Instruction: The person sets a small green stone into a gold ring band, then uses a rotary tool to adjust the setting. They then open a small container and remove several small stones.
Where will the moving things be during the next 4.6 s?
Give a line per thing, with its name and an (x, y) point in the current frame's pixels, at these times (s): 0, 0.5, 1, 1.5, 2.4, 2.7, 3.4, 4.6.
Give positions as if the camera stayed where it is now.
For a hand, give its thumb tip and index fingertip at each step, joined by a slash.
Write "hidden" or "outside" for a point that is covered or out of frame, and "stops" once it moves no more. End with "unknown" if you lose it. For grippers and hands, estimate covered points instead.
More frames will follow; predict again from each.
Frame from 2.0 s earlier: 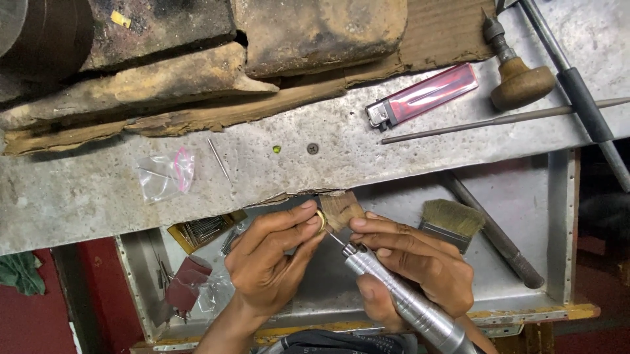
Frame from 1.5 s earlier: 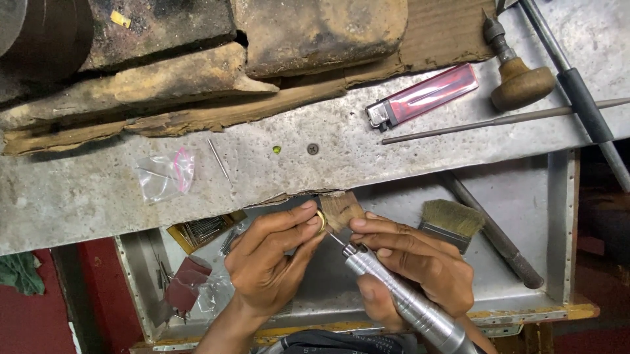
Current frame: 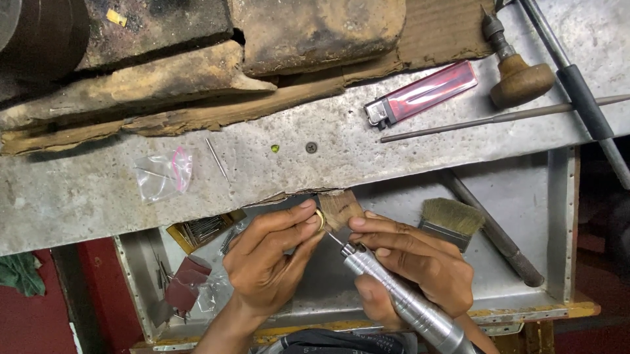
right hand: (359, 282)/(378, 257) (361, 280)/(379, 254) (358, 282)/(383, 256) (360, 282)/(382, 256) (359, 282)/(382, 260) (361, 282)/(382, 257) (378, 286)/(388, 258) (353, 281)/(372, 250)

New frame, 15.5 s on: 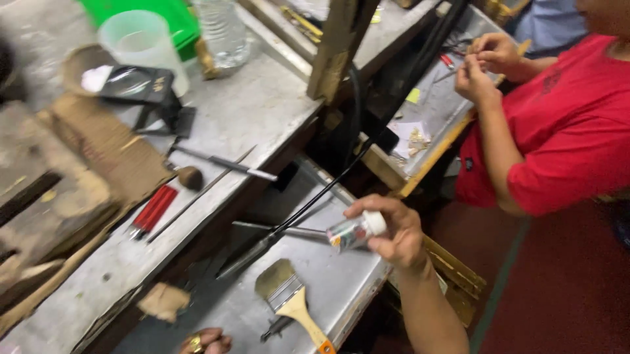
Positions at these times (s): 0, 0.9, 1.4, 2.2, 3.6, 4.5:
gold ring: (195, 344) outside outside (206, 346) (215, 352) outside
small clear plastic bottle: (349, 233) (248, 344) (249, 346) (244, 339) (243, 341) (241, 348)
white bottle cap: (374, 223) (272, 322) (270, 323) (264, 322) (262, 318) (263, 323)
small plastic bag of colored stones: (346, 236) (249, 350) (247, 349) (243, 343) (241, 347) (238, 349)
left hand: (219, 342)/(221, 334) outside/(221, 349) outside/(229, 338) outside/(226, 331) outside/(239, 351) outside
right hand: (372, 243)/(366, 206) (275, 340)/(256, 313) (274, 350)/(259, 302) (266, 337)/(255, 308) (267, 334)/(257, 304) (264, 339)/(268, 317)

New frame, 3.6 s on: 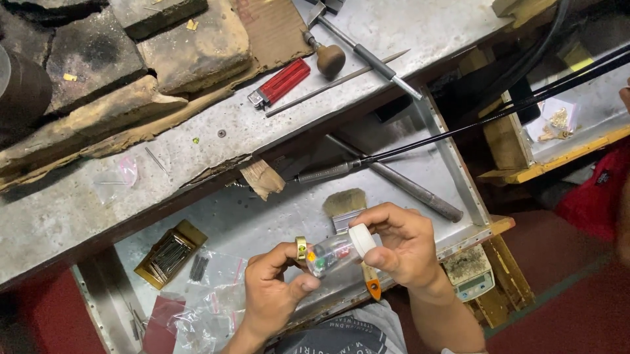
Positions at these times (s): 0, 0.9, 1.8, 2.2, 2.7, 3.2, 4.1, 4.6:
gold ring: (300, 249) (298, 254) (288, 245) (283, 239) (274, 241) (273, 242) (270, 243) (272, 248)
small clear plastic bottle: (333, 252) (328, 257) (320, 253) (310, 255) (305, 259) (301, 261) (302, 255) (301, 261)
white bottle cap: (362, 241) (359, 246) (349, 247) (340, 253) (351, 258) (368, 282) (359, 264) (363, 261)
small plastic bag of colored stones: (330, 257) (325, 257) (318, 252) (309, 253) (301, 255) (298, 258) (299, 255) (304, 262)
left hand: (318, 281)/(318, 257) (304, 274)/(318, 264) (316, 283)/(307, 239) (300, 273)/(304, 238) (291, 275)/(298, 240) (290, 277)/(295, 240) (294, 276)/(287, 237) (290, 282)/(290, 244)
right hand: (370, 258)/(355, 225) (366, 262)/(359, 241) (345, 271)/(342, 228) (347, 307)/(340, 213) (340, 279)/(337, 242) (334, 277)/(324, 257) (330, 265)/(321, 260) (339, 270)/(335, 268)

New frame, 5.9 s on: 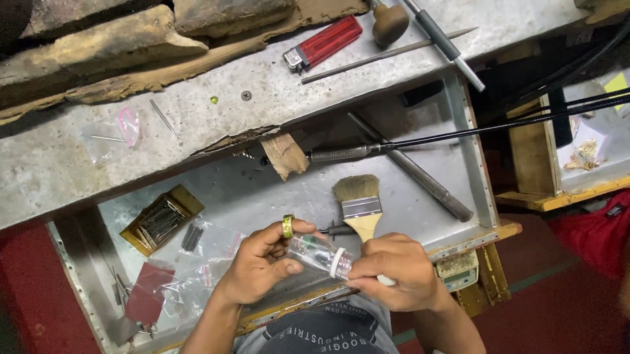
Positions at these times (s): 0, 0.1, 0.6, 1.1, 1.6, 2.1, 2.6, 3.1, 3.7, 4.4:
gold ring: (287, 226) (290, 227) (289, 218) (288, 214) (299, 221) (310, 230) (304, 228) (298, 241) (301, 238) (303, 230)
small clear plastic bottle: (318, 257) (320, 257) (317, 245) (310, 243) (312, 246) (312, 253) (310, 254) (305, 262) (302, 261) (292, 250)
white bottle cap: (386, 280) (388, 273) (386, 282) (383, 259) (375, 265) (373, 255) (377, 276) (384, 272) (393, 267) (382, 261)
small plastic bag of colored stones: (325, 258) (330, 259) (344, 255) (337, 248) (326, 247) (327, 254) (328, 255) (347, 269) (342, 256) (336, 255)
left hand: (303, 265)/(313, 227) (303, 268)/(314, 230) (306, 256)/(314, 219) (298, 250)/(307, 225) (341, 270)/(316, 232) (335, 268)/(308, 248) (334, 272)/(318, 237) (335, 280)/(325, 239) (337, 279)/(325, 236) (318, 250)/(324, 248)
right hand: (347, 282)/(347, 271) (354, 279)/(351, 273) (360, 274)/(364, 268) (356, 255)/(356, 258) (341, 257)/(343, 256) (341, 254)/(347, 267) (338, 278)/(343, 263) (363, 282)/(363, 276) (358, 263)/(364, 257) (354, 266)/(350, 264)

